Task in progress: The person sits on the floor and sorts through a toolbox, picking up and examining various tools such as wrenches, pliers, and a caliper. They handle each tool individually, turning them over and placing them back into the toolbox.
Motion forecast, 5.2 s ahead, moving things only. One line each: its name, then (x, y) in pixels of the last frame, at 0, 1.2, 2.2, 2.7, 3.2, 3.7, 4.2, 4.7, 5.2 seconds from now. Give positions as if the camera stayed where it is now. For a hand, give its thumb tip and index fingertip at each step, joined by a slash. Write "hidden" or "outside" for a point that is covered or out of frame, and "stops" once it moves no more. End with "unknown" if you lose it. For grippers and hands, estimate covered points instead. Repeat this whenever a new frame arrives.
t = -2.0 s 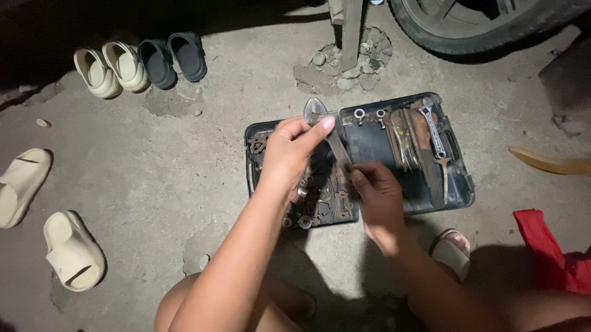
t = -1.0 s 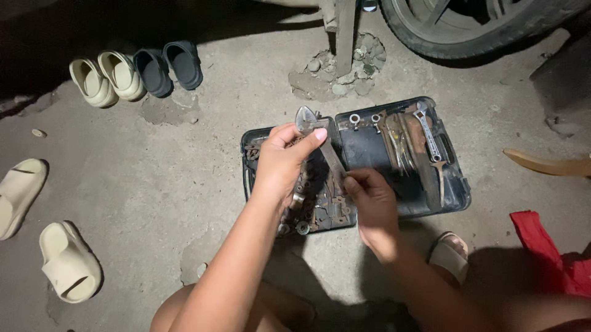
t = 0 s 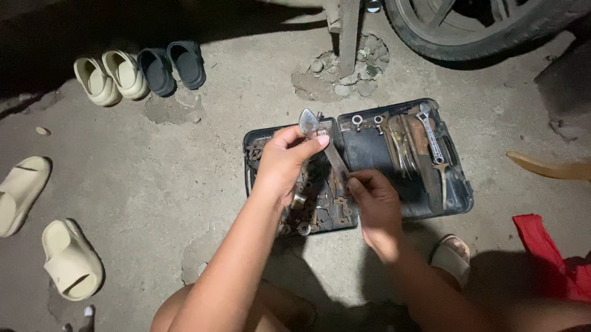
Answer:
large steel adjustable wrench: (330, 150) (332, 154) (408, 146) (416, 140) (405, 140) (423, 130) (428, 128) stops
left hand: (323, 141)/(321, 140) (331, 140)/(322, 153) (342, 228)/(332, 216) (341, 221)/(332, 211) (341, 219)/(333, 208) (339, 219)/(331, 208) (337, 218)/(329, 206) (335, 223)/(328, 207) (332, 223)/(325, 208)
right hand: (352, 183)/(350, 179) (351, 183)/(350, 183) (417, 153)/(415, 154) (424, 152)/(419, 157) (407, 151)/(403, 150) (423, 140)/(415, 141) (432, 145)/(429, 141) (428, 149)/(437, 149) (429, 146)/(439, 150)

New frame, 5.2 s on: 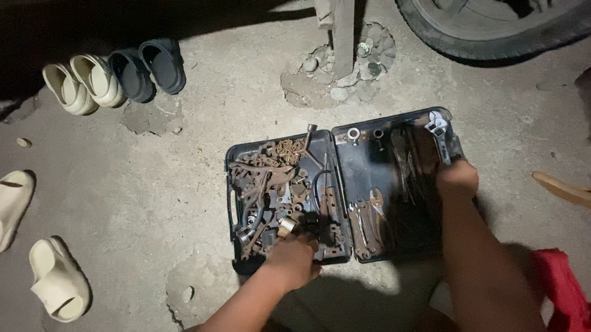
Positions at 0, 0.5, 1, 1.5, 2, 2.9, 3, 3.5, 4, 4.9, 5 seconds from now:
large steel adjustable wrench: (441, 142) (447, 155) stops
dark cylindrical part with metal core (ignition coil): (270, 239) (270, 239) (270, 239) (270, 239) (275, 234) (274, 207) (277, 206) (286, 212) (284, 220) (277, 218) (274, 221)
left hand: (317, 271)/(311, 249) (305, 277)/(297, 260) (262, 276)/(254, 263) (259, 264)/(250, 248) (236, 264)/(230, 251) (261, 252)/(241, 207) (266, 244)/(246, 198) (286, 242)/(271, 198) (282, 241)/(271, 203) (283, 246)/(261, 203) (283, 247)/(260, 204)
right hand: (443, 162)/(455, 166) (396, 177)/(406, 181) (341, 231)/(341, 227) (304, 247)/(305, 239) (276, 242)/(287, 239) (283, 224)/(281, 226) (286, 220)/(284, 220) (301, 221)/(299, 219) (302, 219)/(300, 212) (293, 225)/(294, 225) (289, 232)/(289, 232)

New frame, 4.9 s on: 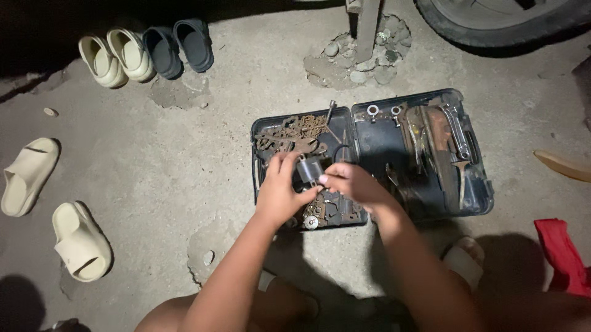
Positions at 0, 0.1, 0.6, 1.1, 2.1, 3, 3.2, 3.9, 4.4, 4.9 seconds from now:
dark cylindrical part with metal core (ignition coil): (310, 170) (308, 173) (319, 179) (363, 174) hidden (375, 154) (365, 177) (345, 166) (346, 163) (353, 157)
left hand: (317, 191)/(300, 153) (317, 193)/(296, 156) (319, 203)/(296, 167) (317, 214)/(308, 199) (339, 212)/(324, 204) (339, 175)/(336, 172) (351, 173)/(346, 177) (346, 171)/(343, 161) (348, 173)/(344, 158) (352, 169)/(347, 153)
right hand: (323, 180)/(322, 182) (319, 185)/(318, 187) (330, 191)/(331, 194) (365, 182)/(366, 186) (390, 135)/(399, 139) (382, 168)/(378, 168) (369, 180)/(364, 182) (355, 182)/(350, 170) (354, 176)/(351, 168) (360, 171)/(358, 163)

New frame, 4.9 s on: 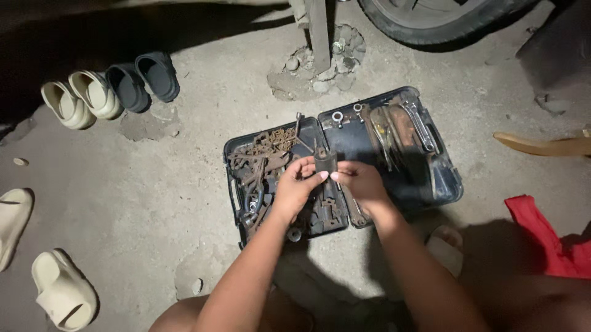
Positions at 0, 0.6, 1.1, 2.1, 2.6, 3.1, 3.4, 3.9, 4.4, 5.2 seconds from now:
dark cylindrical part with metal core (ignition coil): (325, 163) (322, 161) (360, 136) (409, 94) (399, 100) (396, 103) (394, 107) (400, 103) stops
left hand: (325, 175)/(319, 160) (328, 169)/(321, 158) (365, 151)/(341, 132) (402, 105)/(399, 98) (391, 112)/(389, 94) (385, 110)/(387, 95) (381, 113)/(381, 95) (372, 136)/(369, 118) (297, 195)/(300, 182) (261, 224)/(253, 212)
right hand: (334, 176)/(332, 168) (332, 174)/(328, 171) (373, 130)/(376, 131) (423, 95)/(422, 94) (417, 101)/(414, 93) (405, 93)/(405, 95) (407, 95)/(408, 99) (429, 88)/(430, 84) (385, 102)/(382, 98) (316, 212)/(312, 208)

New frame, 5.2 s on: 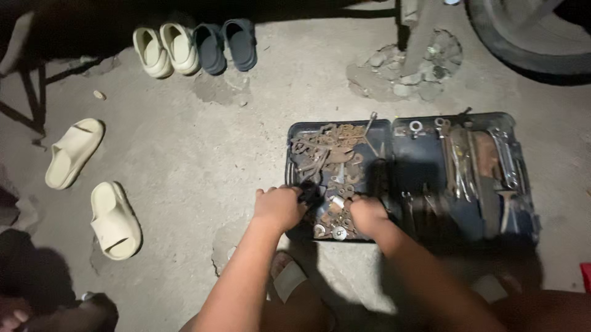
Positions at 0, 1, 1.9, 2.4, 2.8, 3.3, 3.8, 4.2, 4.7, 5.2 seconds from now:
flat rusty metal strip: hidden (320, 188) (370, 203) (395, 186) (405, 163) (416, 141) (410, 147) (410, 147) (412, 141) (411, 147)
left hand: (304, 209)/(298, 195) (311, 208)/(304, 186) (343, 195)/(340, 193) (362, 200)/(353, 182) (359, 213)/(348, 202) (360, 218)/(352, 212) (362, 217)/(357, 209) (362, 220)/(356, 211) (360, 222)/(355, 214) (361, 219)/(359, 208)
right hand: (354, 211)/(351, 206) (333, 187)/(333, 190) (377, 202)/(379, 190) (405, 186)/(404, 182) (427, 156)/(426, 155) (421, 153)/(418, 143) (410, 158)/(423, 157) (412, 156)/(415, 152) (415, 150)/(416, 147) (417, 152)/(417, 151)

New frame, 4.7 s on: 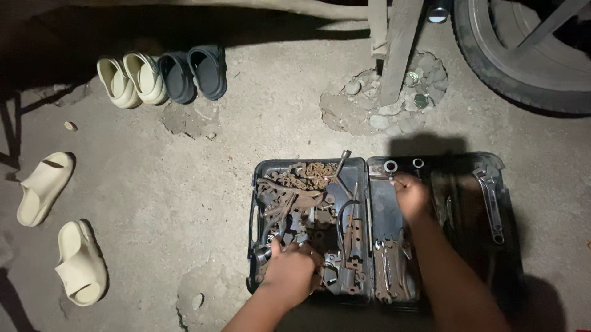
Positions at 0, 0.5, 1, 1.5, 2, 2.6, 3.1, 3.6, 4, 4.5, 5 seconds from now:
flat rusty metal strip: (384, 179) (386, 183) (389, 182) (399, 182) (407, 171) (403, 170) (407, 171) stops
left hand: (316, 282)/(313, 269) (317, 278)/(317, 263) (315, 279)/(316, 266) (344, 240)/(352, 232) (403, 198)/(391, 180) (411, 206)/(396, 172) (418, 208)/(398, 171) (404, 212)/(399, 183) (354, 246)/(351, 229) (308, 271)/(304, 253) (307, 220)/(303, 215)
right hand: (393, 182)/(394, 179) (397, 184)/(397, 182) (403, 179)/(401, 178) (415, 183)/(414, 181) (424, 176)/(423, 171) (420, 170)/(418, 165) (423, 178)/(423, 169) (415, 191)/(418, 181) (383, 221)/(387, 208) (345, 291)/(345, 276) (341, 284)/(340, 270)

